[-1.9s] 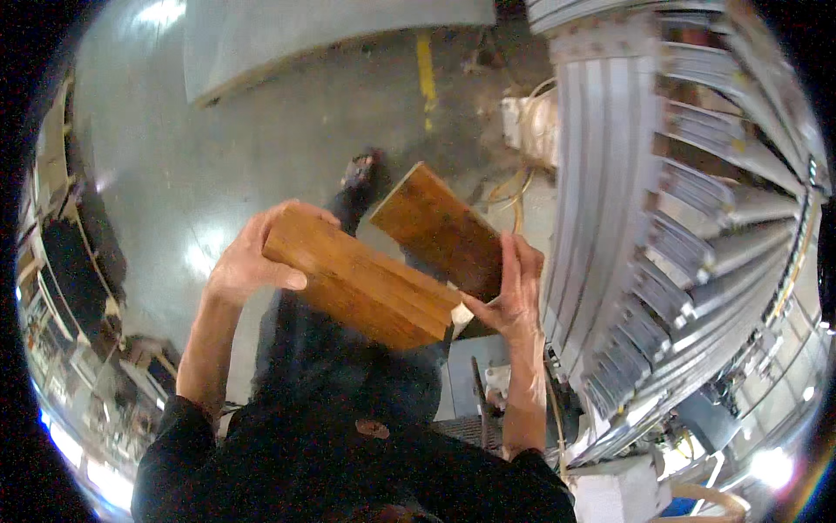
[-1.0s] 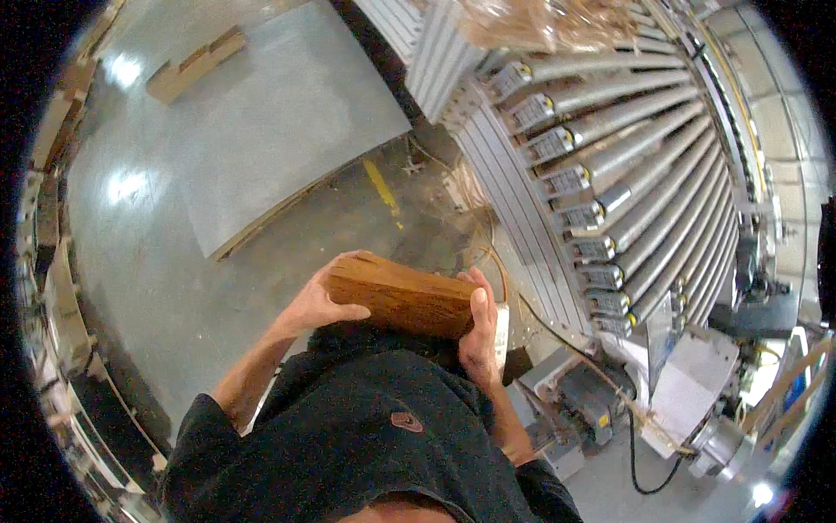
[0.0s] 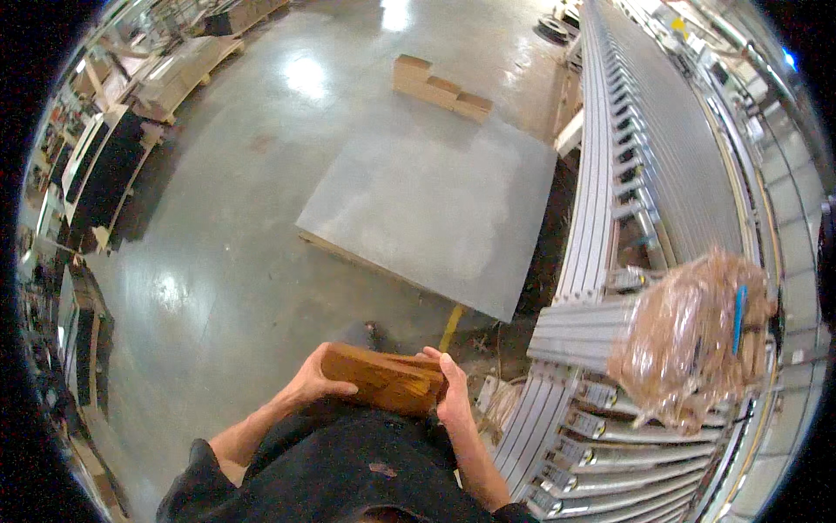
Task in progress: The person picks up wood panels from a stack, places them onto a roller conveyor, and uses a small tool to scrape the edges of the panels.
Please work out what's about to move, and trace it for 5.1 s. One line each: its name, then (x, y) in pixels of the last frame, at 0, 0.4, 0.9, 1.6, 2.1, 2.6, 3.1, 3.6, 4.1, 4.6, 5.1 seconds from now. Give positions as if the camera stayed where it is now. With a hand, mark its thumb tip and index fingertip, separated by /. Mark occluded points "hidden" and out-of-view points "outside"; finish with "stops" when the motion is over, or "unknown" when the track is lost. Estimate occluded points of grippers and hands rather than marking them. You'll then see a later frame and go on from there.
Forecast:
bundle of brown wood panels: (383, 379) (367, 286) (390, 158) (498, 21) (488, 4) (481, 1) (483, 9) (478, 51) (447, 85) stops
left hand: (358, 388)/(347, 348) (339, 304)/(336, 277) (366, 192)/(357, 171) (472, 42)/(458, 28) (468, 21)/(455, 15) outside/(447, 3) (486, 15)/(471, 28) (482, 58)/(477, 67) (451, 92)/(450, 97) stops
right hand: (443, 359)/(428, 349) (431, 276)/(418, 275) (428, 170)/(444, 166) (550, 52)/(516, 45) (526, 16)/(535, 24) (480, 10)/(483, 19) (490, 13)/(486, 26) (477, 51)/(478, 60) (446, 87)/(448, 89) (443, 86)/(443, 83) (447, 89)/(449, 91)

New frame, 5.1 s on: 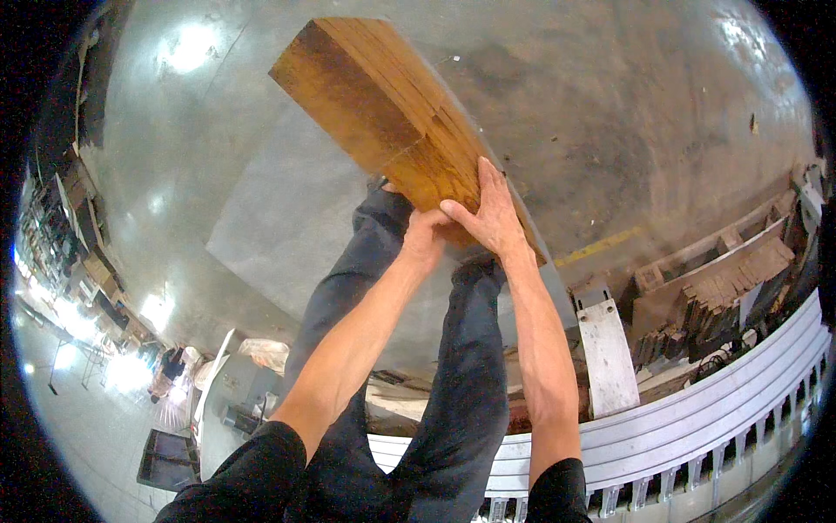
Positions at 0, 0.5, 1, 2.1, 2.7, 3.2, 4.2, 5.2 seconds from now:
left hand: (446, 217)/(450, 190) (427, 201)/(434, 178) (422, 180)/(443, 170) (324, 115)/(356, 98) (314, 87)/(347, 79) (334, 86)/(360, 74) (442, 245)/(449, 216) (494, 255)/(491, 232)
right hand: (445, 206)/(488, 159) (463, 189)/(494, 159) (474, 169)/(490, 157) (406, 96)/(431, 85) (393, 52)/(409, 57) (401, 33)/(402, 52) (545, 207)/(544, 202) (511, 213)/(513, 198)

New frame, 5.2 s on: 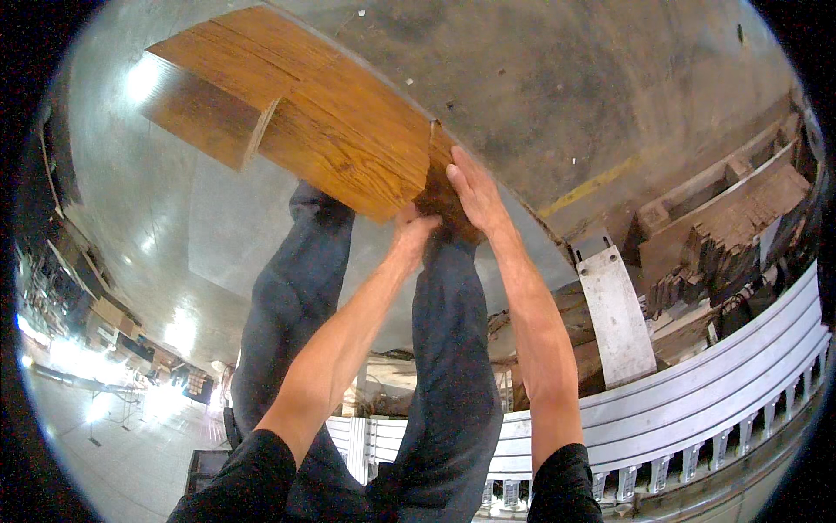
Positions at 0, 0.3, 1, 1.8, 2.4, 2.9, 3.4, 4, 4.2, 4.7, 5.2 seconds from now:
left hand: (444, 221)/(438, 195) (432, 220)/(426, 196) (425, 215)/(416, 181) (394, 191)/(385, 183) (385, 181)/(400, 164) (392, 173)/(405, 156) (397, 169)/(410, 156) (425, 201)/(421, 187) (426, 199)/(422, 184) (432, 211)/(421, 196) (406, 340)/(399, 313)
right hand: (452, 169)/(458, 150) (450, 174)/(456, 151) (446, 177)/(452, 153) (499, 222)/(492, 206) (450, 140)/(445, 131) (444, 139)/(440, 134) (444, 139)/(440, 132) (447, 174)/(456, 153) (444, 174)/(454, 150) (450, 169)/(465, 142) (520, 306)/(525, 281)

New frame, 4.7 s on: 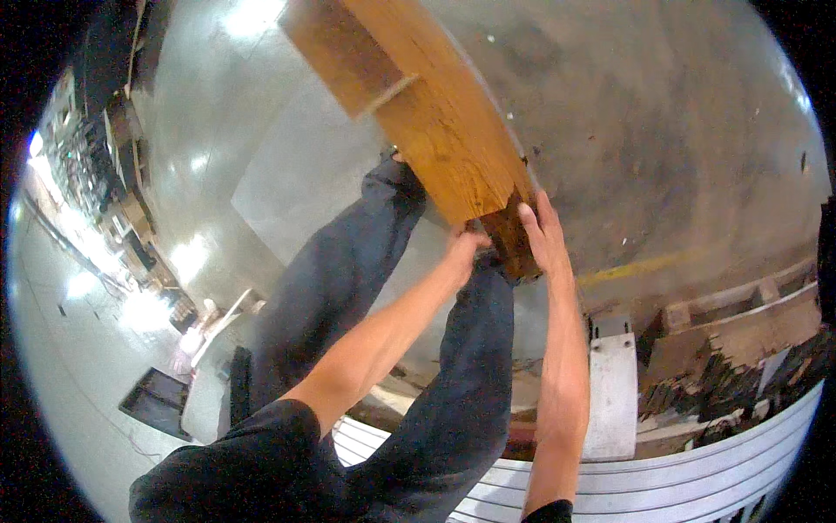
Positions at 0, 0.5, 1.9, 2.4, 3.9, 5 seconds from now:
left hand: (489, 237)/(482, 222) (423, 342)/(426, 316) (408, 184)/(399, 165) (462, 125)/(434, 110) (386, 57)/(406, 76) (484, 153)/(507, 155)
right hand: (523, 204)/(540, 187) (542, 345)/(550, 327) (448, 118)/(511, 107) (477, 129)/(483, 102) (405, 7)/(427, 32) (544, 118)/(539, 126)

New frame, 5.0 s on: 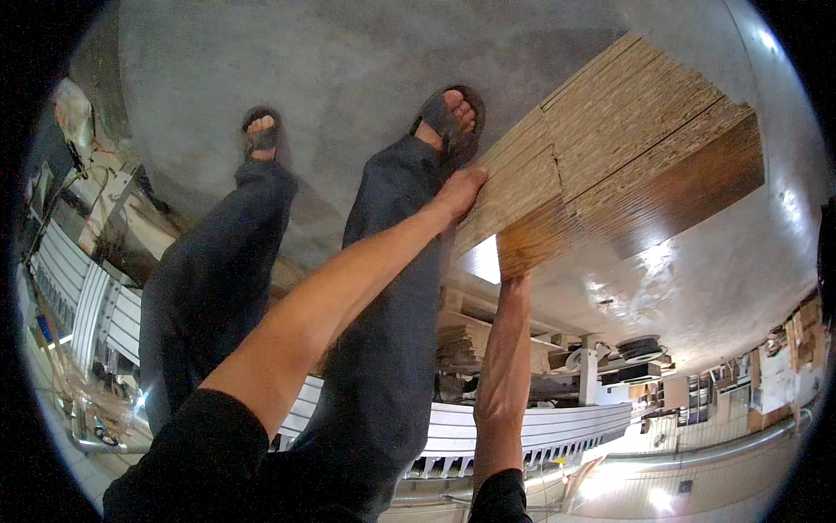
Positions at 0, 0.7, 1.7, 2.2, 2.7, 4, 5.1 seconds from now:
left hand: (479, 164)/(482, 170) (314, 195)/(318, 198) (115, 261)/(120, 251) (89, 271)/(89, 266) (93, 232)/(96, 228) (61, 323)/(67, 326) (84, 310)/(89, 321)
right hand: (538, 192)/(522, 173) (414, 313)/(404, 307) unknown

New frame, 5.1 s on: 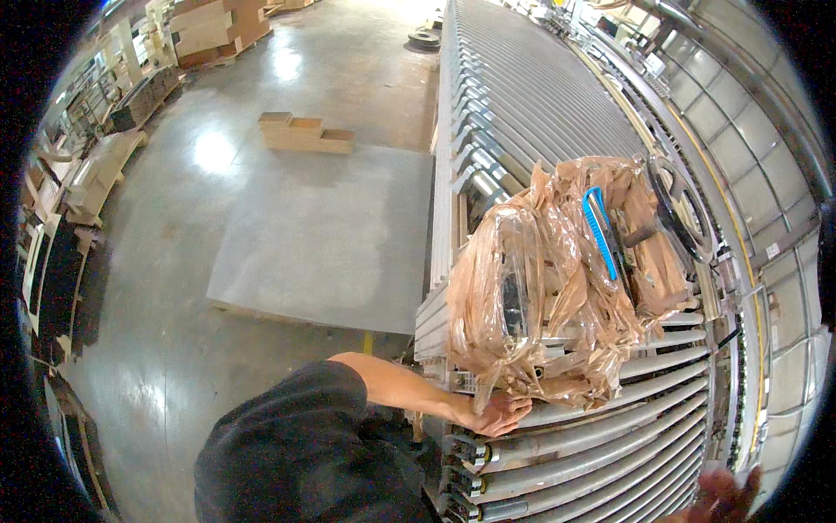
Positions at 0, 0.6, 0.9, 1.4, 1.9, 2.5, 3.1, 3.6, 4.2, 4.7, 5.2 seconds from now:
left hand: (512, 423)/(530, 407) (509, 417)/(524, 399) (493, 407)/(509, 391) (503, 417)/(523, 404) (498, 399)/(520, 385) (504, 407)/(530, 394) (509, 422)/(536, 405) (513, 424)/(536, 406) (505, 413)/(516, 398) (504, 423)/(516, 412) (505, 424)/(516, 412)

